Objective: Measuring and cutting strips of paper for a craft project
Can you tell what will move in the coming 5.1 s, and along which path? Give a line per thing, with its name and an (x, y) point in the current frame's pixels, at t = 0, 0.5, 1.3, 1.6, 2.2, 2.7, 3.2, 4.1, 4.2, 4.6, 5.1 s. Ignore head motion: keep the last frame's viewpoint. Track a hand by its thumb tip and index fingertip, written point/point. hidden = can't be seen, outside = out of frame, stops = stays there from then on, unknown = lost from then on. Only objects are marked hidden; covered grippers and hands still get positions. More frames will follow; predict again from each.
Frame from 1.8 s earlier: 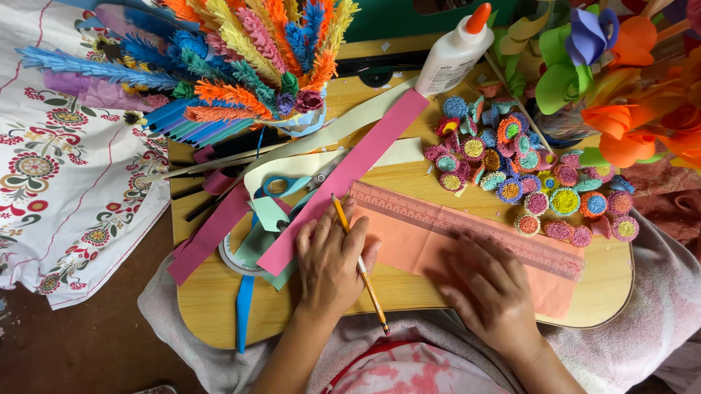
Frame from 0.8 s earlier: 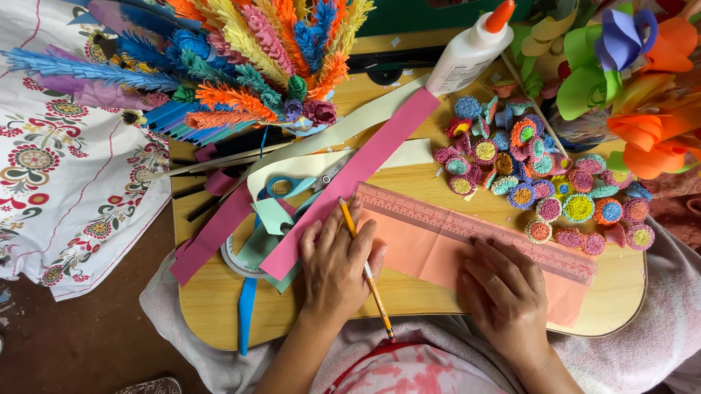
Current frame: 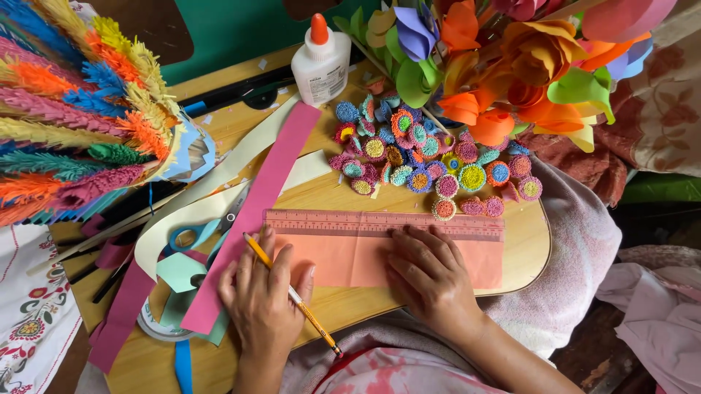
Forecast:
peach paper sheet: (383, 251) (383, 251) (377, 254) (376, 252) (376, 253) (376, 251) (378, 250) (373, 244) stops
left hand: (311, 263)/(288, 249) (312, 265)/(288, 248) (304, 269)/(280, 254) (303, 267)/(280, 252) (303, 267)/(280, 252) (304, 266)/(279, 252) (306, 269)/(278, 251) (300, 258)/(274, 243) stops
right hand: (389, 271)/(387, 256) (410, 251)/(413, 231) (402, 258)/(402, 244) (403, 258)/(402, 242) (402, 256)/(402, 242) (402, 255)/(402, 241) (401, 261)/(399, 243) (399, 253)/(393, 238) stops

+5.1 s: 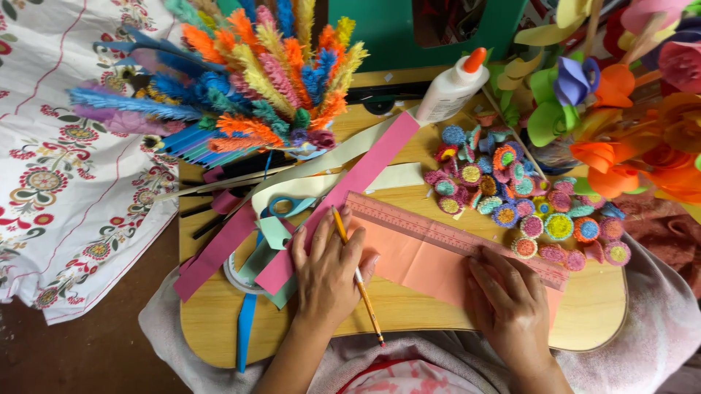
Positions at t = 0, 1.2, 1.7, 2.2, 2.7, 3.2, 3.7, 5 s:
yellow pencil: (358, 276) (361, 271) (401, 284) (399, 285) (403, 285) (408, 281) (407, 281) (512, 355)
left hand: (375, 253)/(360, 231) (387, 256)/(362, 227) (422, 272)/(408, 242) (420, 270)/(402, 240) (426, 276)/(420, 230) (424, 273)/(418, 231) (423, 272)/(418, 231) (539, 326)/(542, 322)
right hand: (471, 275)/(470, 259) (478, 282)/(469, 248) (467, 276)/(465, 248) (470, 276)/(466, 250) (471, 277)/(469, 248) (474, 279)/(471, 253) (520, 234)/(456, 241) (478, 228)/(434, 231)

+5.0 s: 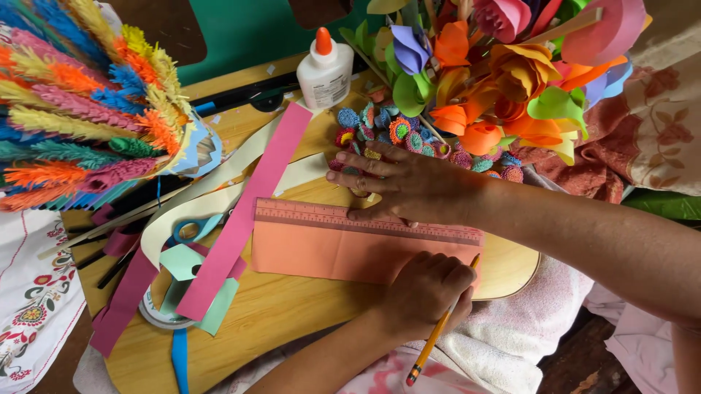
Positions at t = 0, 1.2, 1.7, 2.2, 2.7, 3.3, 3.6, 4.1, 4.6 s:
peach paper sheet: (366, 245) (366, 245) (366, 245) (366, 245) (366, 245) (366, 245) (366, 245) (481, 298) (422, 248)
clear plastic ruler: (368, 221) (369, 221) (367, 223) (366, 225) (368, 226) (371, 227) (386, 230) (343, 208) (267, 170)
yellow pencil: (442, 321) (406, 280) (282, 264) (205, 245) (196, 245) (350, 226) (356, 197) (376, 299) (288, 263)
left hand: (463, 286)/(463, 282) (431, 257)/(434, 256) (318, 244)/(312, 249) (239, 234)/(238, 242) (224, 239)/(224, 245) (326, 246)/(317, 217) (322, 238)/(326, 208) (324, 307)/(317, 306) (312, 289)/(308, 283)
right hand: (396, 204)/(351, 219) (416, 224)/(357, 217) (403, 241)/(351, 217) (396, 212)/(347, 219) (397, 211)/(349, 221) (423, 284)/(361, 285) outside/(347, 374) (397, 371)/(375, 362) (432, 231)/(405, 206)

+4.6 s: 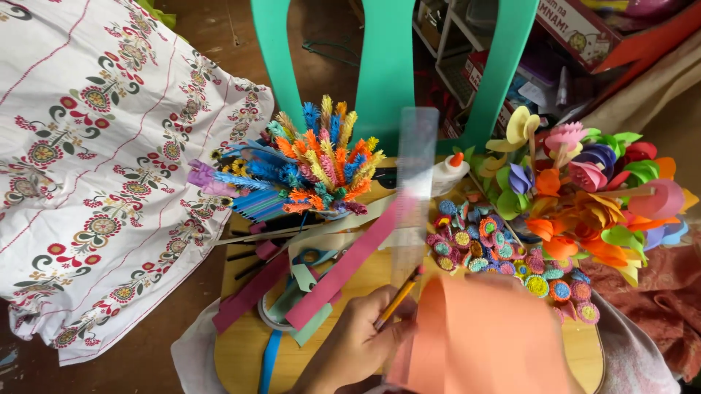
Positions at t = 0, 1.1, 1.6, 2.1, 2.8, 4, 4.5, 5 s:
peach paper sheet: (487, 334) (450, 216) (455, 217) (445, 217) (448, 215) (452, 229) (453, 218) (454, 219)
clear plastic ruler: (411, 230) (353, 260) stops
blue-handled scissors: (323, 259) (323, 259) (323, 259) (331, 258) (331, 259) (375, 331) (399, 332) (401, 326)
left hand: (415, 323)/(412, 318) (294, 282)/(285, 264) (300, 292)/(291, 297) (322, 272)/(320, 271) (316, 273)/(319, 275) (386, 368)/(366, 327) (403, 372)/(396, 318) (406, 361)/(402, 309)
right hand: (506, 315)/(481, 290) (450, 252)/(463, 217) (452, 250)/(467, 207) (439, 256)/(462, 204) (447, 256)/(457, 237) (457, 233)/(476, 173) (460, 230)/(479, 158) (461, 233)/(480, 162)

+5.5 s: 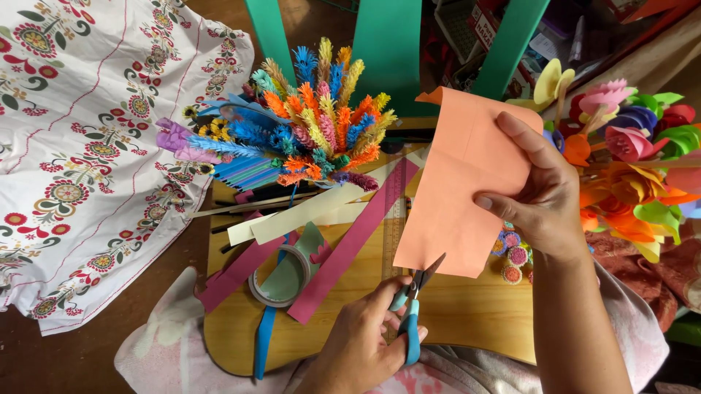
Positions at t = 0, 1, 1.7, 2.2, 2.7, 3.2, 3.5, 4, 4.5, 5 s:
right hand: (482, 200)/(509, 121) (481, 195)/(508, 117) (482, 197)/(510, 118) (483, 196)/(510, 117) (485, 193)/(512, 112) (487, 197)/(516, 113) (487, 196)/(515, 112) (483, 200)/(511, 117) (470, 206)/(495, 127) (471, 209)/(495, 130)

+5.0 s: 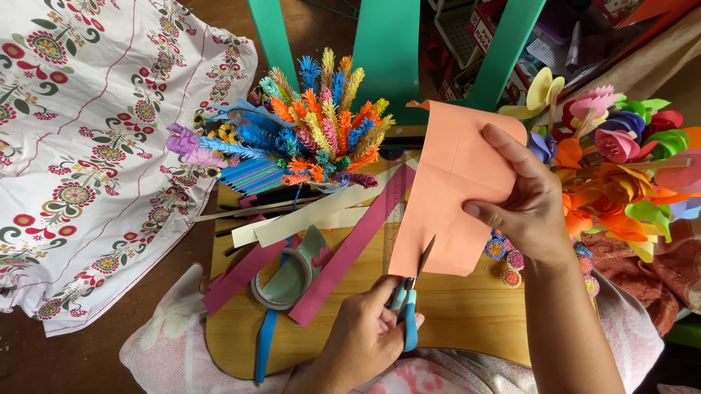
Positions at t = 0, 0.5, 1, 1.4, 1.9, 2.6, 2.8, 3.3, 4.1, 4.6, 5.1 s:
peach paper sheet: (455, 188) (454, 189) (452, 192) (452, 192) (449, 191) (444, 195) stops
right hand: (469, 209)/(491, 133) (468, 211)/(491, 134) (466, 215)/(488, 137) (464, 218)/(486, 140) (462, 217)/(484, 141) (454, 225)/(475, 151) (454, 225)/(475, 151) (455, 225)/(480, 150) (455, 234)/(478, 161) (452, 238)/(475, 167) (453, 239)/(479, 169)

